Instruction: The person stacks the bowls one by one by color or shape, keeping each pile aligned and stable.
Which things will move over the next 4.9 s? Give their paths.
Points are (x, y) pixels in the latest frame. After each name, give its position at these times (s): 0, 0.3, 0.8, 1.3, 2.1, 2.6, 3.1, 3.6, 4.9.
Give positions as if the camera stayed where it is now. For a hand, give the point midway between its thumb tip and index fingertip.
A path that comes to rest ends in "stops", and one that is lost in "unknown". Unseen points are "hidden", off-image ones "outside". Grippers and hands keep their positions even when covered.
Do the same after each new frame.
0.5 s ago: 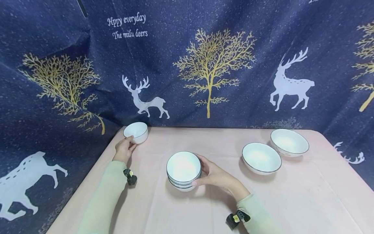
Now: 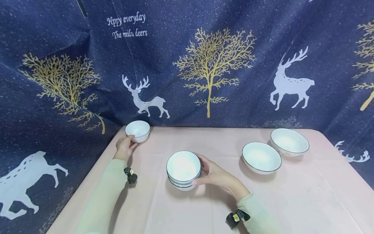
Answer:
small white bowl with dark rim: (137, 131) (137, 131) (142, 133) (145, 133) (151, 133) (155, 133) (161, 134) (167, 136) (177, 149)
left hand: (131, 135) (130, 136) (130, 137) (134, 137) (140, 136) (144, 136) (147, 136) (152, 137) (160, 147)

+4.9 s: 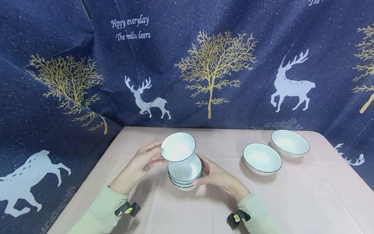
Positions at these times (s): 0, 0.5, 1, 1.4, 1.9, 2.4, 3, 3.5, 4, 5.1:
small white bowl with dark rim: (178, 149) (181, 155) (183, 160) (185, 161) stops
left hand: (162, 147) (165, 151) (167, 153) (169, 155) (170, 155) (170, 156) (169, 157) (168, 157) (167, 156) (169, 148)

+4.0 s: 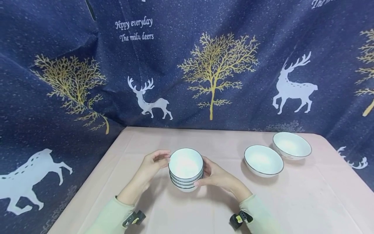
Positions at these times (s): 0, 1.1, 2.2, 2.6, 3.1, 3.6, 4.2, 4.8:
left hand: (168, 156) (171, 148) (206, 145) (225, 149) (237, 154) (241, 156) (243, 160) (245, 161)
right hand: (195, 168) (204, 167) (228, 150) (245, 144) (265, 138) (280, 137) (299, 137) (312, 137)

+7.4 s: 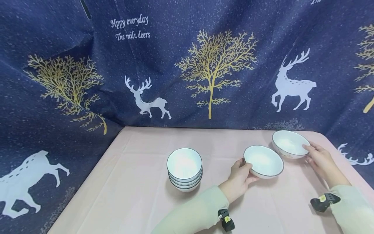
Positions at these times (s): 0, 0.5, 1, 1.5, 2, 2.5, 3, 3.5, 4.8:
wide shallow white bowl: (264, 162) (261, 163) (257, 164) (251, 164) (247, 165) (243, 169) (239, 174) (237, 178) (237, 178)
left hand: (248, 163) (245, 165) (241, 165) (235, 166) (230, 167) (226, 170) (223, 175) (222, 178) (220, 178)

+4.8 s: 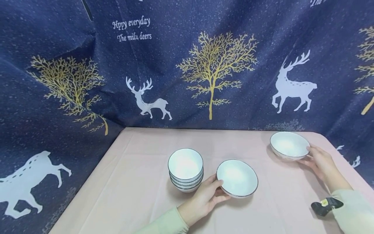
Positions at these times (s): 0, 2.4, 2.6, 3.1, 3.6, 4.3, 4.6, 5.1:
wide shallow white bowl: (237, 179) (237, 179) (237, 179) (237, 179) (237, 179) (237, 180) (237, 181) (237, 187)
wide white bowl with floral pattern: (290, 146) (266, 146) (263, 146) (260, 147) (257, 148) (248, 156) (244, 160) (239, 167)
right hand: (307, 147) (283, 145) (279, 143) (277, 143) (273, 143) (261, 148) (256, 151) (250, 154)

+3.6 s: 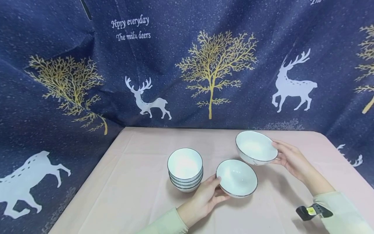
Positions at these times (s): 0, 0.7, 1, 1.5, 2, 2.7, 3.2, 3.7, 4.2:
wide shallow white bowl: (237, 179) (237, 179) (237, 181) (237, 187) (237, 192) (237, 194) (237, 195) (237, 195) hidden
wide white bowl with floral pattern: (257, 148) (247, 155) (243, 160) (238, 167) (236, 172) (237, 174) (237, 174) (238, 175) hidden
right hand: (272, 143) (261, 147) (256, 150) (249, 154) (247, 157) (248, 158) (248, 159) (248, 161) unknown

